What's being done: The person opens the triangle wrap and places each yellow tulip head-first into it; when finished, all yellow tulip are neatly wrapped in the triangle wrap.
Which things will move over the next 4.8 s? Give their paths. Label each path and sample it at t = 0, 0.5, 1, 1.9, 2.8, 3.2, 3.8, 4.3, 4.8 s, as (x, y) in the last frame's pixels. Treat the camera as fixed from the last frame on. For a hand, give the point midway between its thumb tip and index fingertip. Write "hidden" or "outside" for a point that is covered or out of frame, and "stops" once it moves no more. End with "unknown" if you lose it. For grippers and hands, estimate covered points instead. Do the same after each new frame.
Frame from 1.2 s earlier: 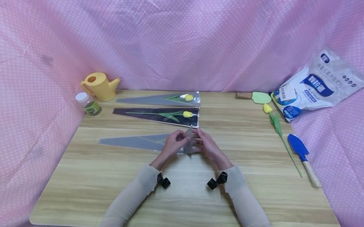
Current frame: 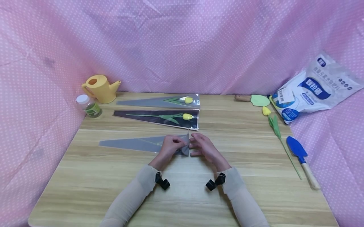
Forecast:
right hand: (191, 135) (188, 134) (189, 134) (193, 142) (197, 145) (198, 144) (208, 132) (250, 126) (283, 133)

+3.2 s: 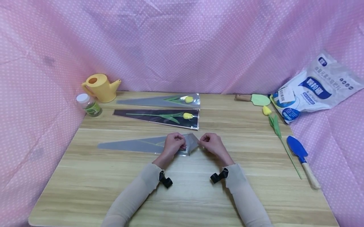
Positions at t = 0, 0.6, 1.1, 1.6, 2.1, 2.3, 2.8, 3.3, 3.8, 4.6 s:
yellow tulip with green stem: (278, 132) (278, 132) (278, 132) (278, 132) (278, 133) (278, 133) (276, 133) (274, 134) (266, 135) (257, 130)
right hand: (198, 143) (208, 131) (251, 126) (283, 132) (287, 140) (287, 141) (283, 146) (279, 144) (267, 144) (253, 138)

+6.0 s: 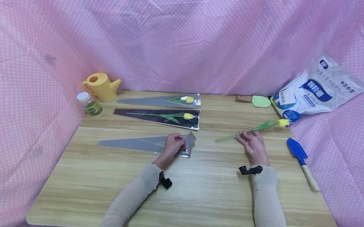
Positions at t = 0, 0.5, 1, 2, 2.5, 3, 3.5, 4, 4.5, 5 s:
yellow tulip with green stem: (255, 129) (255, 130) (253, 127) (236, 125) (233, 127) (227, 129) (222, 130) (217, 130) (209, 132) (203, 134)
left hand: (184, 142) (184, 142) (184, 142) (184, 142) (185, 140) (191, 136) stops
right hand: (245, 132) (246, 131) (243, 128) (223, 129) (219, 130) (214, 132) (218, 127) (220, 128) (211, 131) (204, 133)

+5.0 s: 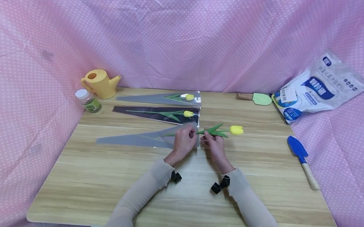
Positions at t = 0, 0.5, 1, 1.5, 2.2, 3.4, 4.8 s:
yellow tulip with green stem: (203, 132) (202, 131) (206, 130) (200, 133) (195, 133) (196, 131) (186, 135)
right hand: (205, 131) (211, 129) (216, 128) (209, 131) (204, 131) (213, 128) (201, 133)

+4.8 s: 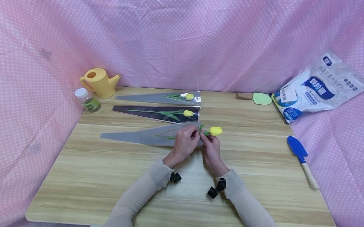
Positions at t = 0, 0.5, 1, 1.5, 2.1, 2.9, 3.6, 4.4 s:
gray triangular flower wrap: (159, 136) (160, 136) (162, 135) (164, 135) (166, 132) stops
yellow tulip with green stem: (185, 135) (185, 135) (188, 135) (189, 134) (191, 133) (189, 131) (183, 131) (176, 132)
left hand: (197, 133) (198, 131) (187, 125) (180, 133) (176, 132) (176, 130) stops
right hand: (200, 133) (201, 132) (203, 131) (206, 131) (211, 127) (221, 123) (218, 124) (214, 126)

